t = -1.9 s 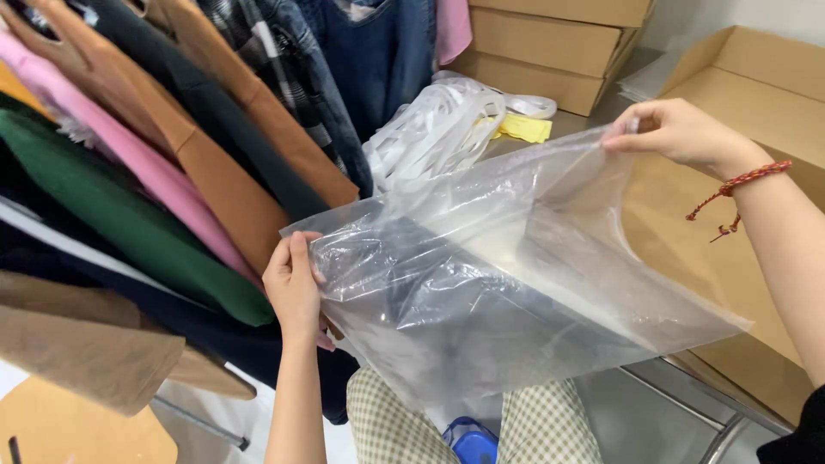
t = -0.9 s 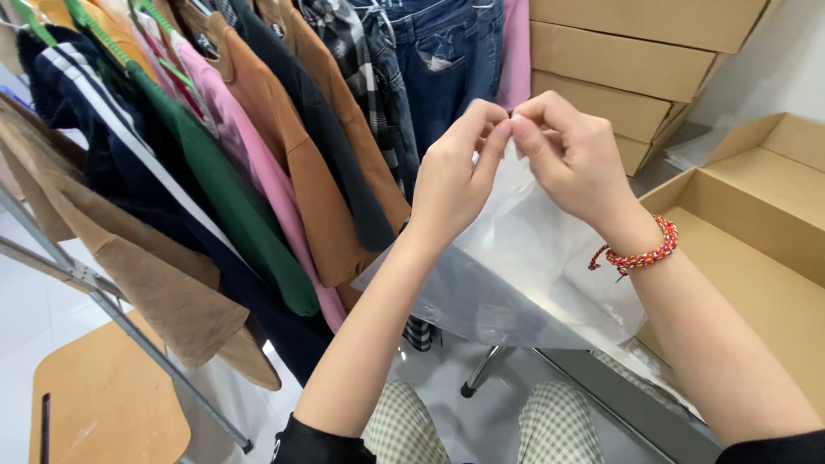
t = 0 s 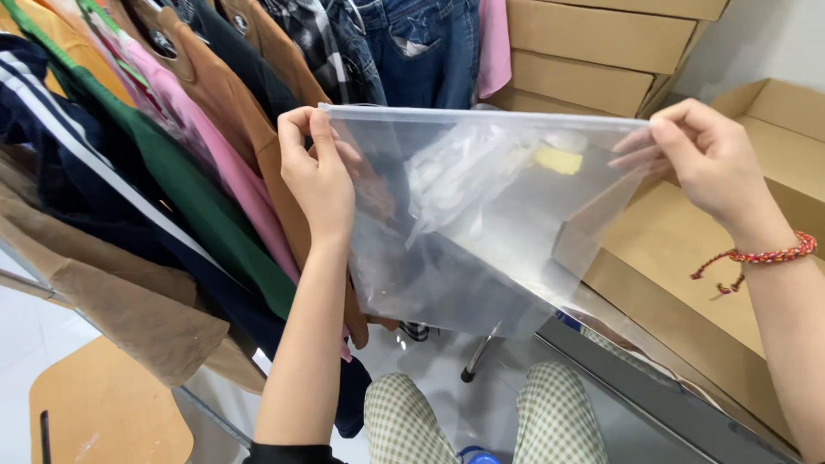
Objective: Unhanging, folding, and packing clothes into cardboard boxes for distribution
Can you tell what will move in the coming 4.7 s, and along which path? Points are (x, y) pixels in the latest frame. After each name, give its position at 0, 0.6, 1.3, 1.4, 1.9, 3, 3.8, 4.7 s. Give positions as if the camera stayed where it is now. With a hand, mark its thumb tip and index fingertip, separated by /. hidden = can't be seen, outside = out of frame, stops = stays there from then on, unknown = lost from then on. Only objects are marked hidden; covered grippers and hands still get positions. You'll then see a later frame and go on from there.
clear plastic zip bag: (470, 213) (712, 286) (662, 339) (657, 341) (704, 344) outside (792, 287) outside
left hand: (314, 112)/(326, 125) (525, 247)/(523, 229) (561, 250)/(565, 256) (562, 244)/(566, 247) (577, 209)/(594, 219) (696, 155)/(696, 73) (641, 209)/(649, 182) outside
right hand: (652, 124)/(649, 143) outside outside/(799, 342) outside/(789, 357) outside outside outside outside

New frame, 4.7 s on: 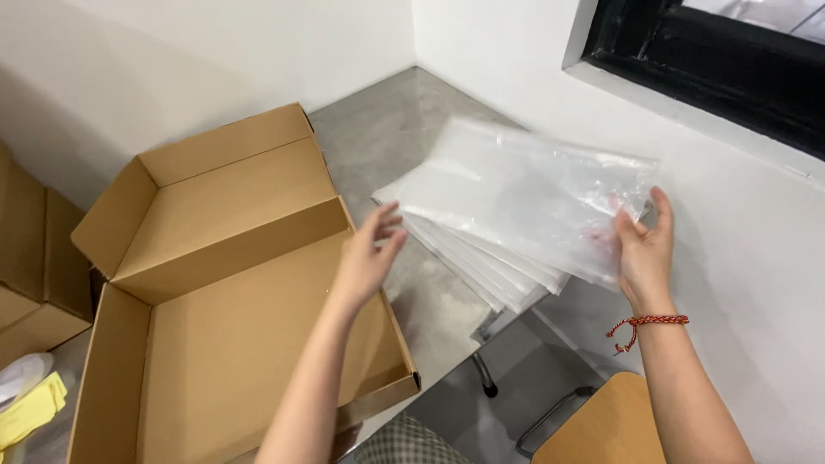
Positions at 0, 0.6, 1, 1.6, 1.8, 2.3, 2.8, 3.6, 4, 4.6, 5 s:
brown cardboard mailer box: (239, 296) (239, 296) (239, 296) (245, 291) (231, 289) (265, 265) (206, 286) (187, 425) (226, 380) (119, 422) (113, 353)
left hand: (404, 237)/(397, 207) (415, 259)/(416, 250) (307, 431)/(303, 375) (290, 431)/(260, 452) (292, 432)/(265, 447) (184, 399)/(154, 374) outside outside outside outside outside
right hand: (621, 212)/(651, 189) (569, 195)/(584, 166) (320, 132)/(352, 160) (331, 141)/(343, 158) (344, 165)/(351, 179) (353, 199)/(363, 213) (342, 208)/(349, 194) (433, 295)/(411, 284) (436, 313)/(414, 318) (423, 177)/(386, 147) (405, 74)/(377, 32)

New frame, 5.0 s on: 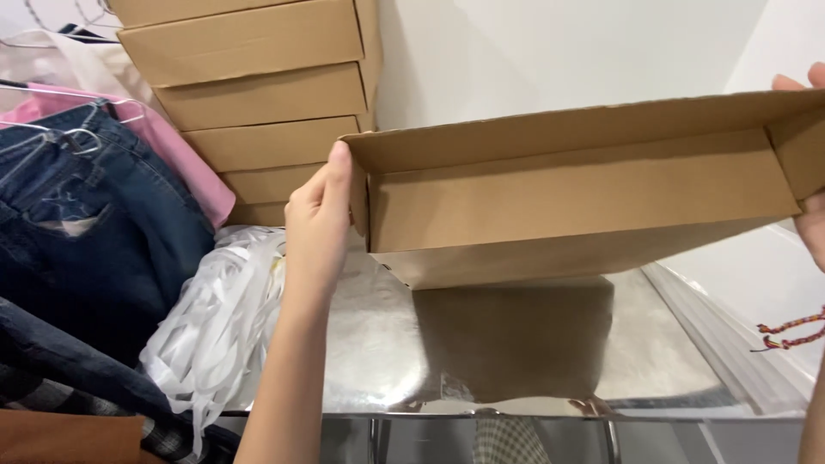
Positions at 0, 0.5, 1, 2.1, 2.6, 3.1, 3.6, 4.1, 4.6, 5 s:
brown cardboard mailer box: (567, 206) (570, 185) (566, 174) (555, 207) (553, 266) (548, 293) (565, 128) outside outside outside
left hand: (344, 156)/(366, 180) (366, 102)/(336, 166) (372, 82)/(340, 142) (393, 186)/(400, 171) (379, 249)/(357, 191) (364, 259)/(340, 237) (314, 185)/(221, 129) (181, 24)/outside outside outside
right hand: outside/(805, 78) outside/(790, 76) outside/(767, 54) (747, 170)/(719, 159) (752, 210)/(743, 177) (719, 222)/(727, 194) (748, 147)/outside outside outside outside

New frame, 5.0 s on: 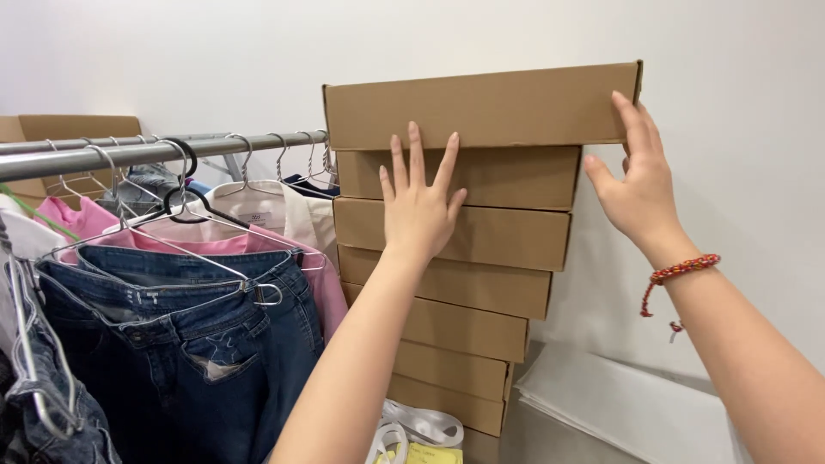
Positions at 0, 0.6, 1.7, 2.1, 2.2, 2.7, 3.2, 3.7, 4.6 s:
left hand: (463, 191)/(452, 136) (462, 199)/(437, 153) outside outside/(569, 437) (598, 459)/(566, 431) (576, 436)/(545, 401) (582, 445)/(556, 414) outside outside
right hand: (592, 159)/(617, 93) (529, 189)/(567, 116) outside outside outside (730, 458)/(754, 457) (736, 461)/(751, 462) outside unknown

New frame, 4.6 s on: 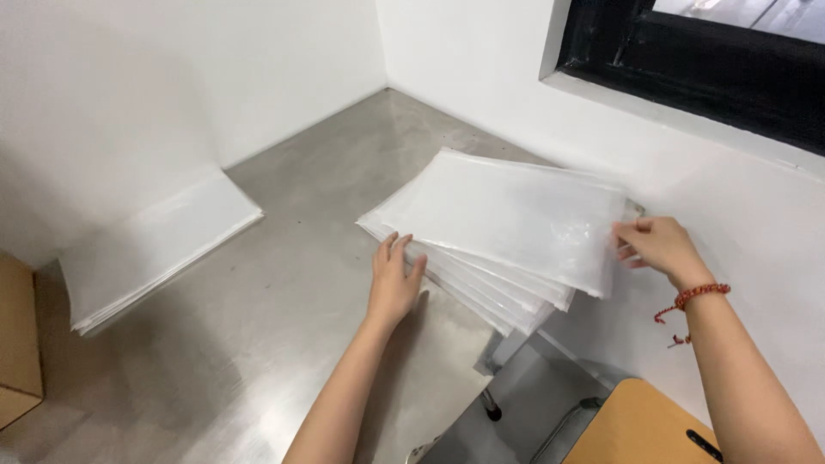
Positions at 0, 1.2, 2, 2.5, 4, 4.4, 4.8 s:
loose pile of clear plastic bags: (496, 238) (410, 304) (344, 282) (236, 253) (233, 274) (231, 275) (226, 281)
left hand: (421, 257)/(408, 236) (309, 292)/(291, 312) (193, 455)/(101, 413) outside outside outside outside
right hand: (613, 225)/(613, 242) (494, 287)/(511, 263) (320, 264)/(309, 206) outside (207, 277)/(249, 262) (184, 280)/(206, 201) (162, 270)/(202, 158)

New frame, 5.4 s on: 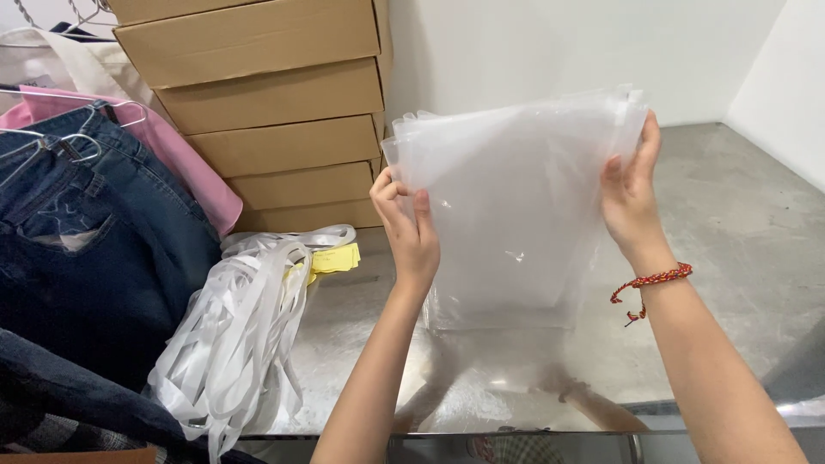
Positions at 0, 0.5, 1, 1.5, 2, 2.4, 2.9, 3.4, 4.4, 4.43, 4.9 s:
loose pile of clear plastic bags: (513, 213) (516, 207) (522, 212) (555, 280) (507, 173) (478, 146) (477, 148) (472, 152) stops
left hand: (419, 192)/(412, 198) (471, 212)/(405, 164) (451, 253)/(443, 237) (433, 241)/(480, 271) (432, 199)/(459, 203) (446, 194)/(421, 196) (438, 185)/(429, 186) (431, 187)/(426, 184) (454, 220)/(439, 210) stops
right hand: (611, 158)/(644, 112) (547, 214)/(619, 150) (566, 244)/(565, 234) (592, 285)/(591, 288) (538, 206)/(536, 204) (496, 176)/(498, 176) (474, 172)/(469, 189) (488, 170)/(473, 190) (515, 157)/(514, 156) (533, 151)/(534, 146) (530, 165)/(550, 172)

